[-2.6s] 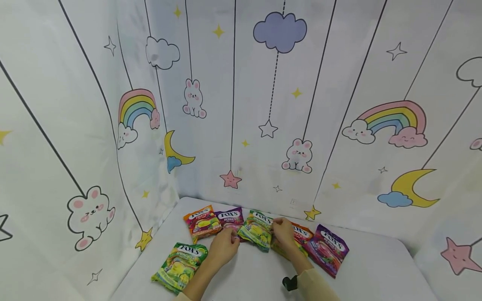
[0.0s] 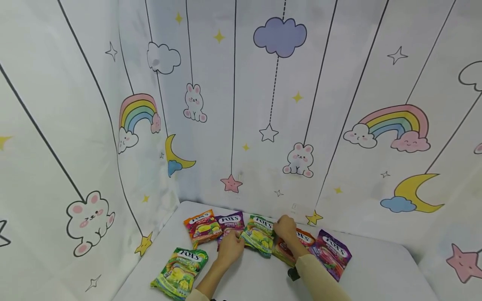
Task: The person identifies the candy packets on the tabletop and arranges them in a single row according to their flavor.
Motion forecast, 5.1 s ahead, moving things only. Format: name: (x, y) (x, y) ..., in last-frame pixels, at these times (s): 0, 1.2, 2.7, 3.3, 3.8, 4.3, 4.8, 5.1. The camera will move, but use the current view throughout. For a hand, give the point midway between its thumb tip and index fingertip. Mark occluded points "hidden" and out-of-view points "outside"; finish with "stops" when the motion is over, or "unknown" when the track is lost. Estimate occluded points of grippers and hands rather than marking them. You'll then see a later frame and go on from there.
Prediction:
green Fox's candy packet: (259, 235) (260, 235) (257, 235) (254, 234) (251, 235) (248, 237) (243, 241) (240, 245)
left hand: (243, 239) (241, 239) (238, 240) (235, 239) (231, 240) (227, 243) (221, 246) (218, 251)
right hand: (279, 227) (278, 224) (277, 222) (274, 221) (270, 221) (268, 223) (264, 225) (261, 228)

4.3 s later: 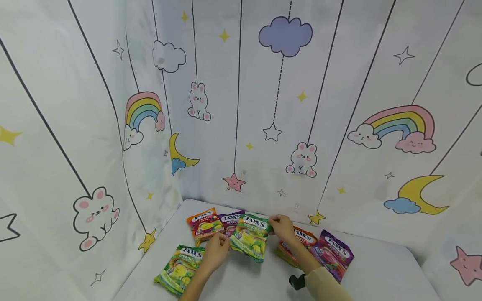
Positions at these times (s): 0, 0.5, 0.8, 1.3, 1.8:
green Fox's candy packet: (251, 236) (246, 240) (243, 244) (238, 250) (234, 259)
left hand: (230, 242) (224, 244) (220, 249) (215, 256) (209, 267)
right hand: (270, 222) (266, 224) (264, 227) (260, 230) (256, 237)

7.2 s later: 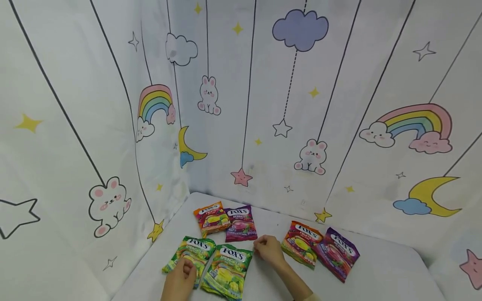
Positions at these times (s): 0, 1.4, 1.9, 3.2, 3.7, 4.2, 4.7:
left hand: (195, 269) (194, 231) (194, 228) (198, 224) stops
right hand: (256, 245) (245, 225) (240, 222) (235, 224) (230, 225) (230, 226) unknown

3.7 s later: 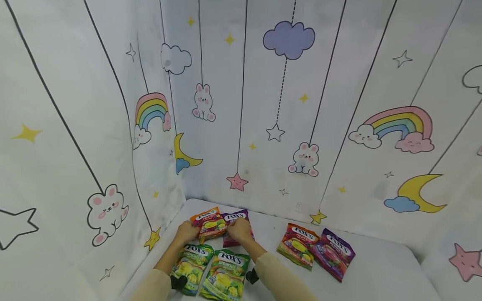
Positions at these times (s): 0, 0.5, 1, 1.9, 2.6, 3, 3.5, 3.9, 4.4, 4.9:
orange Fox's candy packet: (209, 224) (209, 224) (209, 224) (210, 224) (213, 219) (215, 217) (219, 217) (221, 218) (227, 220) (232, 222)
left hand: (197, 231) (199, 230) (199, 230) (199, 225) (202, 220) (205, 218) (207, 218) (210, 219) (216, 221) (221, 223)

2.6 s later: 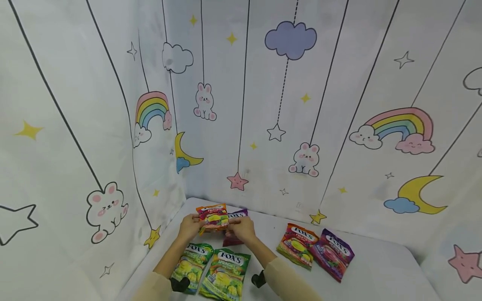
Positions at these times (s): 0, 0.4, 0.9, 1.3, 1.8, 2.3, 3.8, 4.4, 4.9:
orange Fox's candy packet: (213, 218) (215, 216) (219, 217) (221, 217) (227, 219) (232, 221) (245, 236) (249, 242) (252, 246)
left hand: (202, 219) (205, 217) (208, 217) (210, 218) (216, 220) (221, 223) (234, 237) (238, 242) (241, 247)
right hand: (228, 225) (232, 224) (234, 224) (237, 225) (243, 227) (248, 230) (261, 250) (265, 257) (267, 262)

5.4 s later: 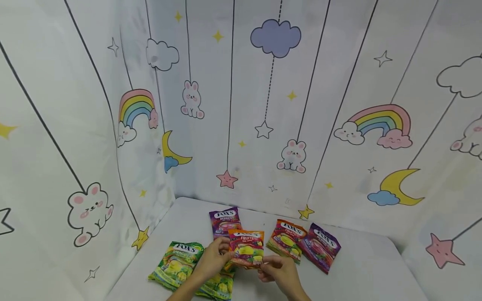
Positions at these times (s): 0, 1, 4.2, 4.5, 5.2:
orange Fox's candy packet: (246, 248) (253, 261) (256, 279) stops
left hand: (235, 249) (242, 261) (244, 283) (244, 282) (250, 269)
right hand: (262, 265) (268, 281) unknown

